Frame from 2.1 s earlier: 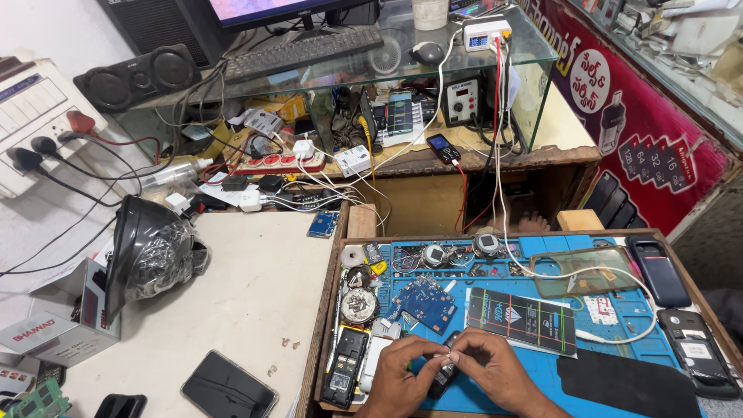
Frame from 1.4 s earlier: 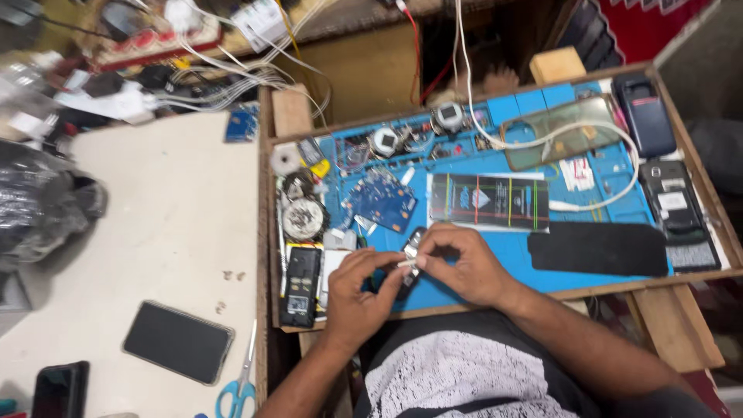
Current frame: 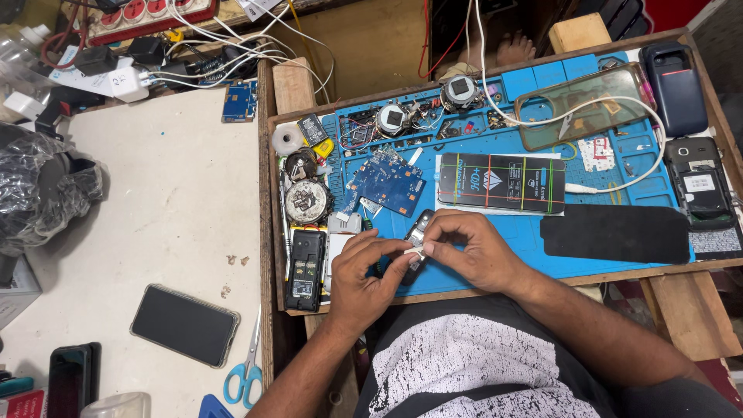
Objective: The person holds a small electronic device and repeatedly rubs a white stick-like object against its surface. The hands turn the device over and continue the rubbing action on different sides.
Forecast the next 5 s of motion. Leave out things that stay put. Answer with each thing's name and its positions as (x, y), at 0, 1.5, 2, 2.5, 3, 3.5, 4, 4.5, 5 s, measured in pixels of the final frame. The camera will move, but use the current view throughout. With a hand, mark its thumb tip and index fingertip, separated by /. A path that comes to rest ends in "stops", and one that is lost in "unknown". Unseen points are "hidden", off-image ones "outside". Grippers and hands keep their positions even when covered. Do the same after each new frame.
left hand: (414, 256)/(409, 245) (420, 272)/(413, 236) (418, 279)/(418, 244) (421, 279)/(418, 247) (423, 279)/(418, 246) (423, 278)/(418, 244) stops
right hand: (426, 248)/(424, 250) (421, 257)/(421, 266) (423, 262)/(428, 264) (421, 259)/(429, 261) (422, 258)/(430, 263) (421, 254)/(427, 261) stops

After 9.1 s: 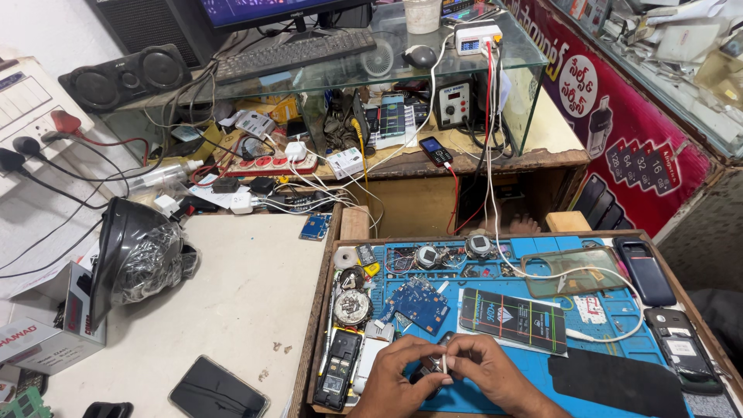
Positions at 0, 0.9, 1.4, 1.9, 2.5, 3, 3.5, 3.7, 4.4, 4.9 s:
small white stick: (445, 363) (445, 364) (445, 364) (446, 365) (441, 358) (427, 344) (420, 338) (414, 332) (405, 320) (413, 326)
left hand: (449, 383)/(444, 352) (451, 382)/(445, 354) (450, 381)/(445, 352) (451, 382)/(445, 355) (445, 374)/(439, 345) (433, 364)/(428, 336) (426, 356)/(419, 328) (421, 350)/(413, 323) (415, 334)/(402, 310) (419, 341)/(409, 316)
right hand: (446, 359)/(447, 370) (447, 359)/(450, 371) (447, 359)/(451, 371) (447, 360)/(451, 372) (456, 357)/(452, 358) (456, 348)/(452, 331) (444, 308)/(441, 301) (431, 289)/(429, 284) (418, 324)/(418, 317) (421, 326)/(421, 320)

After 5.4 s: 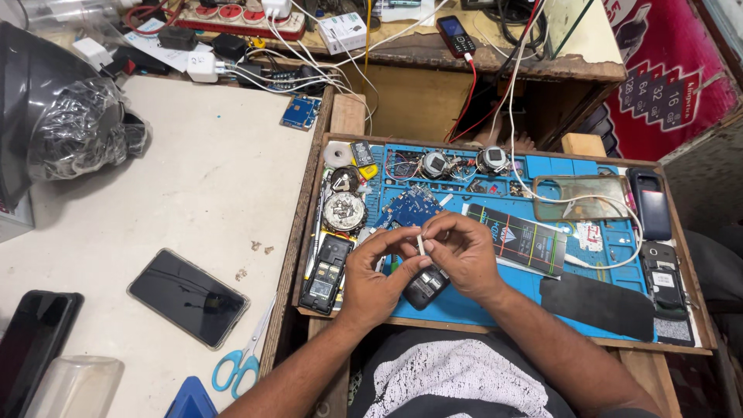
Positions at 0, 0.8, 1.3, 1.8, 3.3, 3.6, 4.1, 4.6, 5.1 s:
right hand: (427, 243)/(428, 238) (426, 244)/(427, 238) (425, 242)/(427, 237) (426, 243)/(428, 237) (425, 246)/(425, 236) (424, 247)/(422, 237) (423, 246)/(421, 230) (421, 242)/(415, 225) (420, 244)/(415, 227)

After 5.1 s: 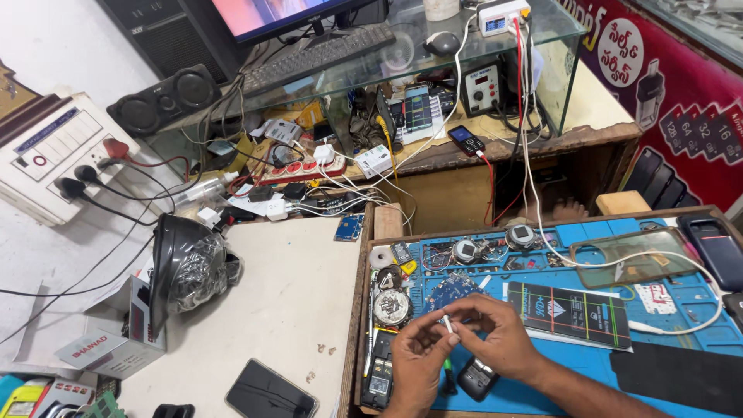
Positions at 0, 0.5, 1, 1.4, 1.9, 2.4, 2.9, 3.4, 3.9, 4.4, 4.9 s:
small white stick: (448, 324) (454, 311) (452, 314) (451, 320) (455, 309) (468, 291) stops
left hand: (456, 337)/(446, 312) (462, 325)/(452, 301) (460, 328)/(450, 304) (459, 336)/(449, 310) (463, 321)/(454, 298) (474, 307)/(468, 282) stops
right hand: (456, 326)/(448, 310) (463, 317)/(456, 299) (462, 318)/(455, 302) (458, 320)/(453, 309) (464, 308)/(459, 293) (474, 291)/(470, 280) (474, 293)/(471, 285) (474, 293)/(474, 284) (474, 294)/(474, 287) stops

